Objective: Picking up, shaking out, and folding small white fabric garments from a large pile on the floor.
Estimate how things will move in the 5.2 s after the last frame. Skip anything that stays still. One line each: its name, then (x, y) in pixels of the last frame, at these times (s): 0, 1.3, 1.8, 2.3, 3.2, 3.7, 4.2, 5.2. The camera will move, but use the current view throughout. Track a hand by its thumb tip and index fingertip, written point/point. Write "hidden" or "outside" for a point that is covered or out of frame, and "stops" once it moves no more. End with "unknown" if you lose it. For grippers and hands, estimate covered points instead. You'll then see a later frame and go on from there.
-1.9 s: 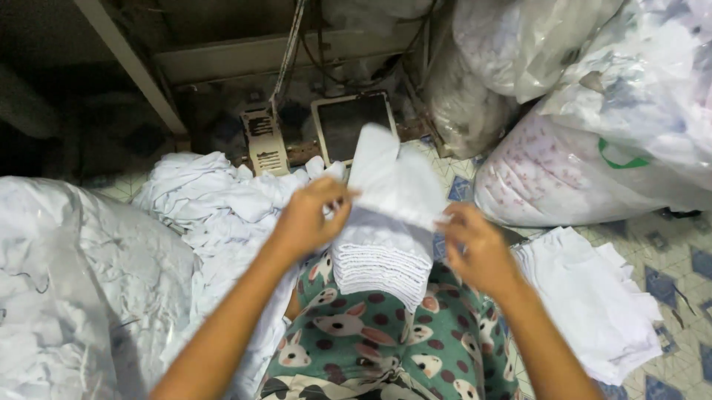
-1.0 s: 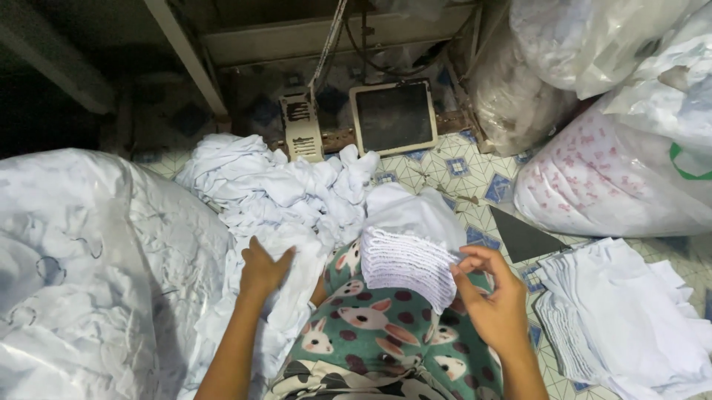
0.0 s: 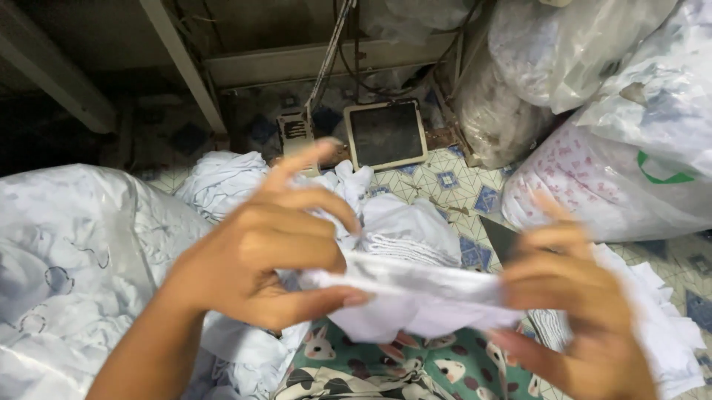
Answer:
small white shorts: hidden (395, 201) (384, 213) (389, 216) (389, 216) (389, 216) (389, 216) hidden
small white shorts: hidden hidden hidden (278, 270) (366, 273) (414, 233) (425, 167) (395, 222)
left hand: (353, 290)/(333, 278) (365, 241)/(374, 236) (371, 266)/(370, 255) (287, 264)/(283, 258) (338, 256)/(332, 260) (339, 179)/(315, 165) (385, 180)/(388, 165) (272, 256)/(269, 252)
right hand: (498, 338)/(513, 314) (442, 255)/(434, 239) (398, 272)/(411, 258) (414, 264)/(415, 250) (419, 269)/(413, 240) (564, 188)/(581, 179) (489, 197)/(483, 188) (462, 259)/(458, 247)

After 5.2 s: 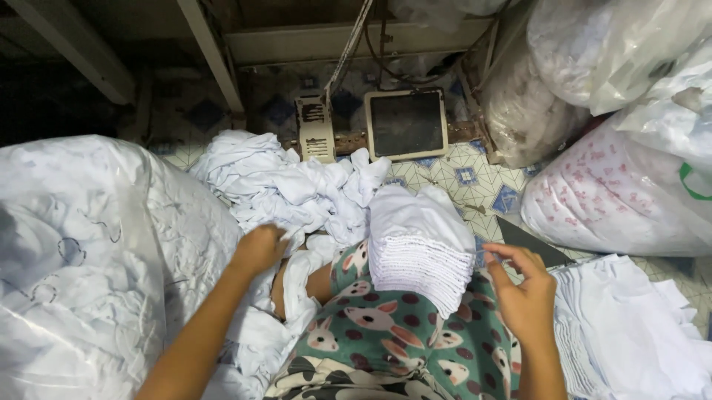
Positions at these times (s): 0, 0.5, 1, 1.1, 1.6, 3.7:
stack of small white shorts: (419, 262) (419, 262) (419, 262) (419, 262) (419, 262) (446, 294)
small white shorts: (291, 244) (389, 212) (474, 339) (488, 320) (520, 121) hidden
left hand: (285, 241)/(283, 236) (396, 227)/(398, 198) (364, 306)/(364, 283) (380, 245)/(379, 217) (444, 109)/(448, 98) (409, 358)/(402, 347)
right hand: (487, 263)/(484, 249) (421, 236)/(425, 217) (695, 334)/(688, 282) outside (588, 151)/(584, 144) (490, 336)/(478, 349)

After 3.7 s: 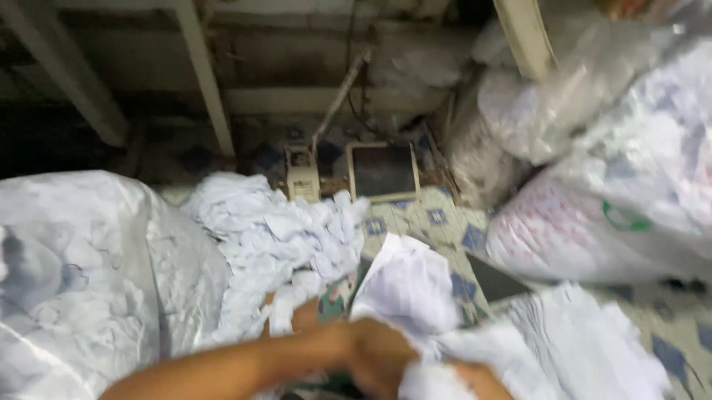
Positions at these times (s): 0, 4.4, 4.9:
stack of small white shorts: (423, 311) (612, 286) (612, 286)
right hand: (464, 360)/(455, 375) (360, 321)/(355, 312) (358, 320)/(354, 312)

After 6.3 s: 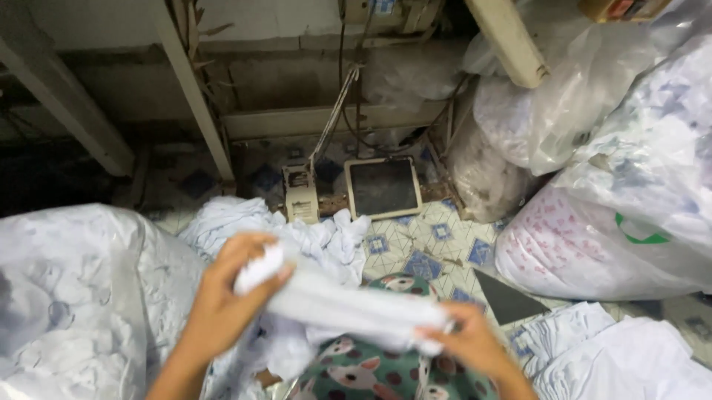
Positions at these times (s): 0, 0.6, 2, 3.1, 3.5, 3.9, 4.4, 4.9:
small white shorts: (339, 306) (453, 351) (493, 330) (401, 296) (389, 311) (389, 311) (389, 311) hidden
small white shorts: hidden hidden hidden hidden (283, 331) (294, 311) (405, 343) (440, 351)
left hand: (285, 278)/(274, 279) (441, 324)/(444, 247) (414, 280)/(390, 281) (353, 334)/(358, 330) (291, 324)/(271, 296) (303, 288)/(299, 279) (364, 322)/(359, 281) (327, 269)/(320, 262)
right hand: (424, 333)/(422, 315) (438, 299)/(454, 262) (601, 384)/(601, 381) (443, 358)/(437, 351) (449, 359)/(437, 354) (425, 326)/(415, 320) (451, 316)/(442, 310) (652, 388)/(651, 384)

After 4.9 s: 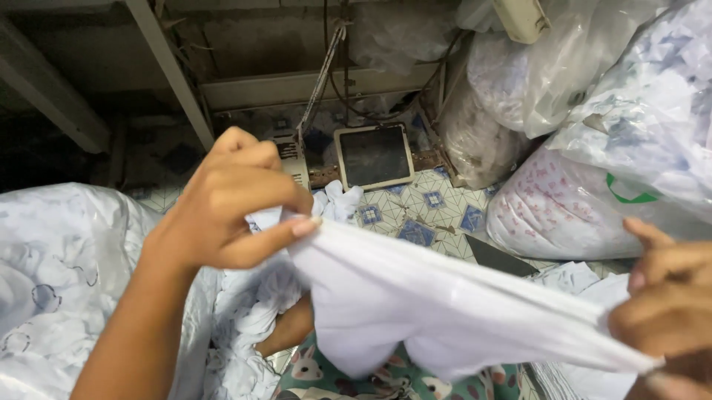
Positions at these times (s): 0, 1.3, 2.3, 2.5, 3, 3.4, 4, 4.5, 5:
small white shorts: (434, 306) (384, 265) (393, 263) stops
small white shorts: hidden hidden (272, 263) (286, 251) hidden (309, 326) (358, 335) (460, 280) (457, 167)
left hand: (316, 229)/(309, 223) (343, 302)/(341, 298) (247, 275)/(261, 255) (230, 290)/(242, 254) (254, 350)/(280, 312) (318, 311)/(317, 302) (338, 281)/(322, 279) (365, 262)/(350, 263) (407, 115)/(424, 94)
right hand: (634, 328)/(634, 325) (425, 317)/(421, 308) (371, 310)/(368, 295) (351, 289)/(360, 261) (333, 276)/(322, 261) (381, 316)/(379, 313) (457, 335)/(466, 322) (582, 313)/(586, 310) (547, 149)/(561, 129)

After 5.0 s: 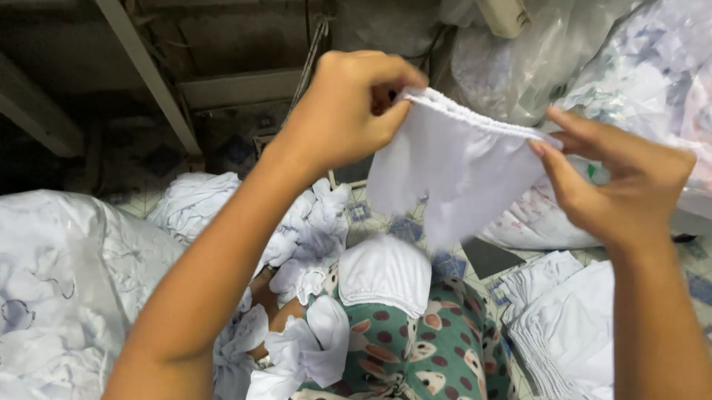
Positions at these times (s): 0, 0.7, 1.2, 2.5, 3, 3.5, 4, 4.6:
small white shorts: (451, 167) (379, 270) (412, 261) stops
small white shorts: (309, 347) (309, 347) (299, 347) (362, 351) (373, 339) (425, 332) (462, 333) (465, 302)
left hand: (398, 113)/(415, 92) (336, 309)/(335, 292) (310, 313)/(307, 305) (376, 302)/(391, 271) (376, 318)/(359, 301) (360, 347)/(365, 327) (373, 323)/(370, 321) (358, 256)/(335, 250)
right hand: (541, 148)/(555, 126) (411, 320)/(408, 309) (349, 328)/(345, 292) (404, 321)/(402, 281) (417, 338)/(428, 304) (454, 289)/(437, 304) (555, 396)/(561, 399) (628, 357)/(628, 360)

